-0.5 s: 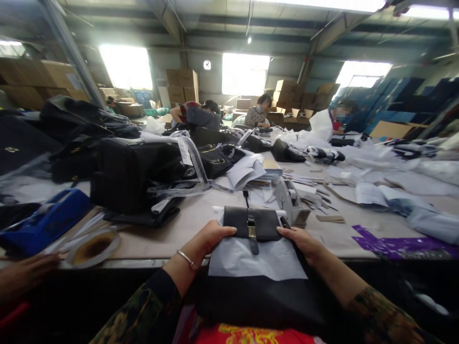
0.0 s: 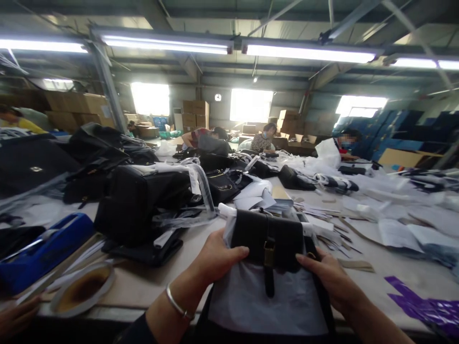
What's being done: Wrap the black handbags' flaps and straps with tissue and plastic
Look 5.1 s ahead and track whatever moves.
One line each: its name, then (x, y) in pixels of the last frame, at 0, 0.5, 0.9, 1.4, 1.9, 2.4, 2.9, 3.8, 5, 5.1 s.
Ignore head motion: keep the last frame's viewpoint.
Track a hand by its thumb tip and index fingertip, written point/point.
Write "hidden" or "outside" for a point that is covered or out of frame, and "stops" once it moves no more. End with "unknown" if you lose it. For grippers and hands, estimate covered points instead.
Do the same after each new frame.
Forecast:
black handbag with gold buckle: (268, 282) (247, 258) (246, 268) (257, 305) (257, 340) (259, 331) (253, 327) (250, 333) (263, 325) (264, 326)
white tissue sheet: (265, 301) (245, 271) (245, 280) (258, 310) (254, 326) (257, 320) (248, 312) (234, 324) (273, 330) (276, 331)
left hand: (249, 250)/(247, 239) (228, 241)/(225, 236) (230, 238)/(228, 233) (232, 265)/(233, 259) (234, 287)/(230, 282) (216, 248)/(216, 260) (213, 248)/(214, 258) (265, 246)/(261, 251) (278, 262)/(269, 260) (279, 262)/(269, 260)
right hand: (295, 254)/(293, 249) (276, 241)/(277, 231) (273, 240)/(274, 237) (277, 263)/(279, 264) (278, 284)/(284, 289) (278, 254)/(279, 258) (247, 253)/(242, 247) (226, 290)/(225, 267) (276, 261)/(269, 259) (277, 260)/(270, 258)

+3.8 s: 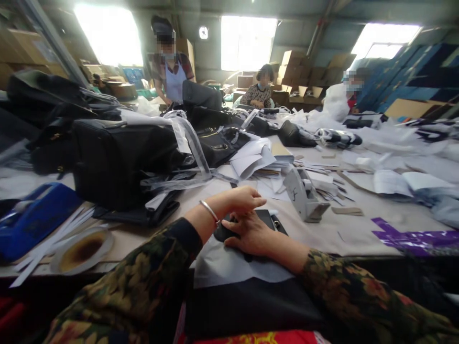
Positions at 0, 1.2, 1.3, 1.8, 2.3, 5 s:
black handbag with gold buckle: (247, 272) (258, 263) (260, 264) (260, 266) (254, 265) (254, 273)
white tissue sheet: (233, 268) (268, 266) (270, 266) (266, 264) (254, 261) (228, 269)
left hand: (263, 201)/(259, 207) (275, 215)/(266, 214) (275, 215)/(266, 213) (274, 214)/(266, 214) (268, 213)/(266, 210) (256, 205)/(255, 210)
right hand: (224, 243)/(222, 223) (272, 214)/(265, 213) (273, 213)/(266, 212) (275, 215)/(269, 210) (269, 212)/(264, 214) (255, 250)/(237, 236)

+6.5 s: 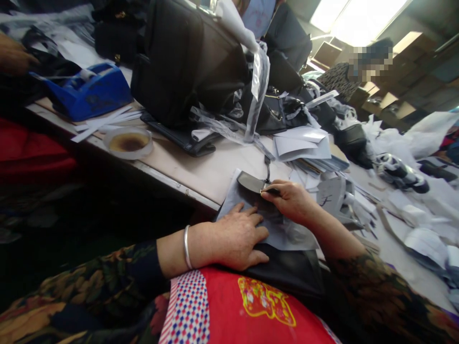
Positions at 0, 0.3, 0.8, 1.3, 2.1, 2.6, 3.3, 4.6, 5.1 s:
black handbag with gold buckle: (273, 239) (272, 238) (272, 238) (272, 239) (266, 240) (266, 239) (261, 231) (312, 216) (301, 217)
white tissue sheet: (276, 229) (273, 221) (272, 217) (272, 230) (259, 228) (256, 230) (260, 226) (302, 229) (266, 220)
left hand: (268, 261)/(265, 240) (266, 261)/(265, 240) (264, 263)/(263, 240) (265, 263)/(262, 240) (249, 255)/(247, 240) (250, 254)/(247, 240) (238, 175)/(234, 188) (304, 195)/(294, 176) (329, 153)/(304, 169)
right hand: (263, 194)/(261, 199) (272, 183)/(274, 192) (274, 168)/(279, 176) (263, 199)/(260, 203) (258, 204)/(256, 206) (255, 211)/(250, 207) (306, 204)/(303, 204) (404, 208)/(365, 182) (360, 199)/(346, 188)

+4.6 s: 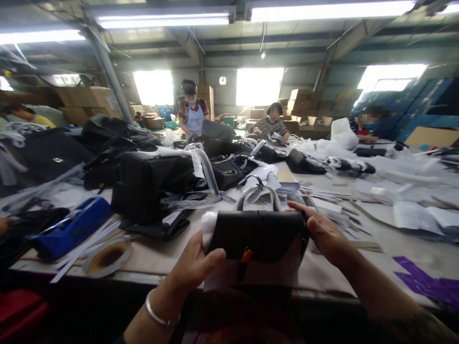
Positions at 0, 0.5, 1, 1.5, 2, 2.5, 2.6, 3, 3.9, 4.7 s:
black handbag with gold buckle: (255, 258) (251, 261) (245, 265) (239, 265) (245, 253) (248, 254) (248, 254) (249, 255) (249, 254) (253, 250)
white tissue sheet: (251, 274) (227, 280) (228, 283) (220, 286) (226, 282) (232, 279) (232, 280) (234, 274) (236, 274) (245, 274)
left hand: (226, 249)/(231, 231) (225, 216)/(231, 225) (207, 224)/(220, 220) (203, 219)/(217, 222) (210, 250)/(217, 233) (217, 256)/(218, 255) (219, 257)/(219, 256) (221, 254)/(224, 252) (218, 258)/(221, 245) (223, 254)/(223, 257)
right hand: (304, 220)/(288, 206) (287, 223)/(284, 214) (278, 221)/(279, 212) (275, 222)/(280, 207) (274, 261)/(286, 250) (262, 264)/(267, 258) (262, 262)/(264, 260) (263, 257)/(271, 272) (265, 250)/(275, 262) (281, 248)/(286, 245)

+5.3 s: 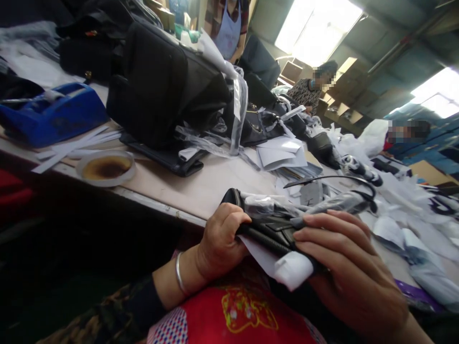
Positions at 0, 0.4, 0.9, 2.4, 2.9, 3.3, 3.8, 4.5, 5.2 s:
black handbag with gold buckle: (280, 239) (281, 239) (279, 230) (259, 230) (264, 231) (257, 229) (259, 240) (259, 240) (255, 243)
white tissue sheet: (265, 260) (275, 265) (274, 244) (258, 218) (262, 216) (258, 209) (263, 214) (264, 219) (257, 220)
left hand: (249, 231)/(253, 223) (251, 239)/(249, 248) (275, 244)/(280, 214) (251, 210)/(250, 196) (259, 207)/(254, 193) (243, 191)/(237, 202) (242, 223)/(246, 216) (246, 218)/(246, 221) (238, 220)/(236, 214)
right hand: (308, 256)/(296, 251) (312, 258)/(303, 251) (301, 231)/(294, 221) (267, 196)/(258, 194) (266, 192)/(263, 193) (273, 192)/(270, 191) (273, 201)/(272, 197) (272, 209)/(270, 204) (270, 206)/(267, 202)

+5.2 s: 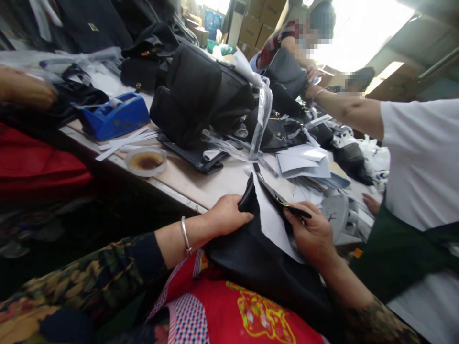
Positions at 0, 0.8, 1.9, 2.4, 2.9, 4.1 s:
black handbag with gold buckle: (269, 244) (269, 245) (265, 243) (264, 247) (264, 251) (267, 253)
white tissue sheet: (273, 222) (268, 221) (263, 228) (262, 234) (262, 237) (260, 238)
left hand: (254, 219)/(252, 214) (250, 200)/(249, 204) (262, 219)/(262, 216) (255, 227)/(260, 219) (255, 229)/(260, 219) (259, 225)/(264, 220)
right hand: (288, 211)/(284, 206) (282, 213)/(275, 210) (273, 211)/(267, 209) (272, 214)/(265, 209) (273, 215)/(266, 211) (271, 225)/(268, 214)

